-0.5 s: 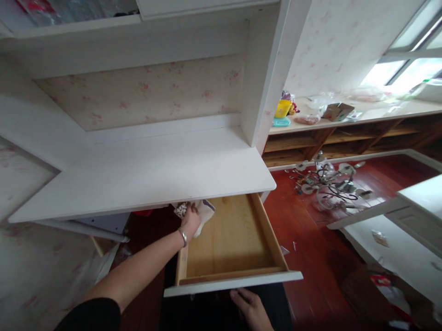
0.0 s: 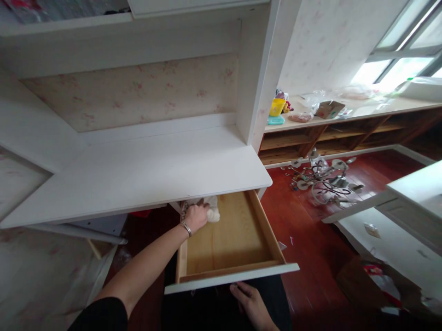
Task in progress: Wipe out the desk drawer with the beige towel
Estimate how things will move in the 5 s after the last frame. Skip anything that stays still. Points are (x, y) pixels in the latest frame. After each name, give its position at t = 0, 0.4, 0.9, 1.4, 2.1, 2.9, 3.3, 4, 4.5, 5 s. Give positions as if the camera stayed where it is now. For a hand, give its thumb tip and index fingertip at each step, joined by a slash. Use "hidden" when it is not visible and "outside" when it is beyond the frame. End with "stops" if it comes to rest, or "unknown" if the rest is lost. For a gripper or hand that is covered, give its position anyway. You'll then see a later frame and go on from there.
beige towel with dark pattern: (203, 209) (210, 243) (225, 208) (241, 213) (243, 239) (208, 211) (222, 202) (248, 213) hidden hidden
left hand: (204, 216)/(207, 208) (208, 264)/(216, 254) (228, 225)/(231, 208) (241, 228)/(252, 216) (239, 259)/(253, 254) (207, 228)/(218, 212) (234, 201)/(229, 191) (257, 226)/(257, 207) unknown

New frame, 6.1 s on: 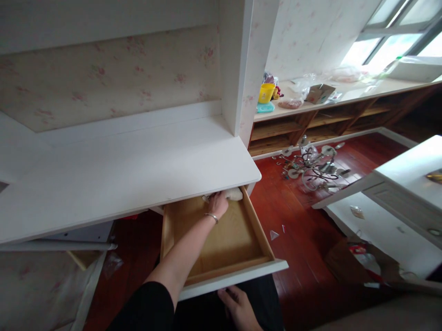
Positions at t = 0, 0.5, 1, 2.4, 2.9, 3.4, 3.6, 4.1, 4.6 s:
beige towel with dark pattern: (225, 196) (235, 201) (250, 249) (187, 171) (191, 170) (188, 172) (175, 154) stops
wooden desk drawer with white front: (213, 241) (215, 240) (217, 236) hidden hidden hidden (207, 226) (207, 203) (205, 200)
left hand: (222, 198)/(227, 190) (236, 204)/(236, 191) (236, 269)/(248, 267) (186, 189)/(190, 174) (190, 169)/(186, 163) (175, 166)/(176, 161) (146, 179)/(147, 173) (134, 192)/(132, 186) (134, 192)/(132, 186)

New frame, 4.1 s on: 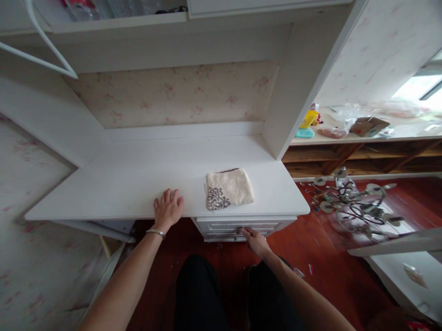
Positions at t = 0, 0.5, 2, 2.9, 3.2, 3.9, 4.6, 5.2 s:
right hand: (243, 229)/(242, 230) (239, 233)/(240, 238) (292, 195)/(294, 192) (296, 197)/(296, 190) stops

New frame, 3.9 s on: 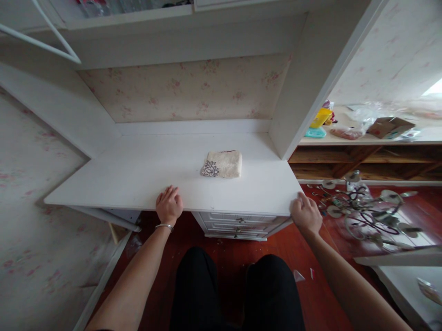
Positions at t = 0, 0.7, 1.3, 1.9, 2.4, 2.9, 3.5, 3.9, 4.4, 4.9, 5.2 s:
right hand: (300, 200)/(300, 192) (300, 200)/(300, 193) (300, 201)/(300, 192) (300, 200)/(301, 192) (300, 201)/(300, 192) (300, 201)/(300, 193) (300, 200)/(300, 192) (300, 200)/(300, 193) (300, 200)/(300, 193) (301, 212)/(309, 211) (252, 232)/(252, 228)

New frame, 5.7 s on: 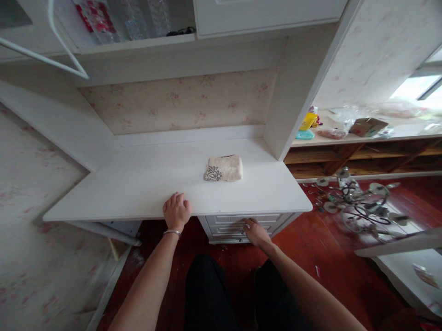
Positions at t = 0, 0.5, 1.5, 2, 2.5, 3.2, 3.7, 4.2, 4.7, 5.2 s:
beige towel with dark pattern: (224, 168) (224, 168) (224, 168) (224, 168) (224, 168) (224, 168) (230, 172) (235, 182) (240, 185) (276, 210)
wooden desk drawer with white front: (244, 219) (247, 219) (260, 259) (260, 265) (265, 269) (258, 268) (261, 265) (263, 268) (265, 269) (264, 265)
left hand: (185, 201)/(185, 195) (185, 201)/(185, 195) (185, 201)/(184, 195) (187, 201)/(187, 198) (215, 278)/(217, 271) (214, 304)/(219, 299) (214, 300)/(218, 296) stops
right hand: (246, 226)/(242, 221) (247, 228)/(243, 221) (270, 316)/(262, 323) outside outside (223, 182)/(221, 172) (232, 183)/(233, 180) (239, 198)/(239, 184) (241, 199)/(240, 192) (286, 220)/(286, 213)

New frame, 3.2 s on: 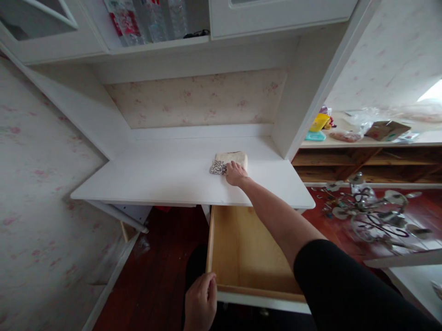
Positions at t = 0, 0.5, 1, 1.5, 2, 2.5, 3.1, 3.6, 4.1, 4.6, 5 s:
beige towel with dark pattern: (229, 163) (235, 167) (239, 177) (244, 180) (277, 205) (280, 219) (268, 229) (270, 227) (261, 224) (235, 224) hidden
right hand: (228, 175)/(226, 166) (236, 177)/(237, 174) (241, 191)/(243, 178) (244, 192)/(244, 185) (285, 211)/(286, 207) (292, 233)/(294, 222) (279, 246)/(270, 230) (260, 233)/(263, 222) (243, 213)/(250, 210) (218, 220)/(220, 212) unknown

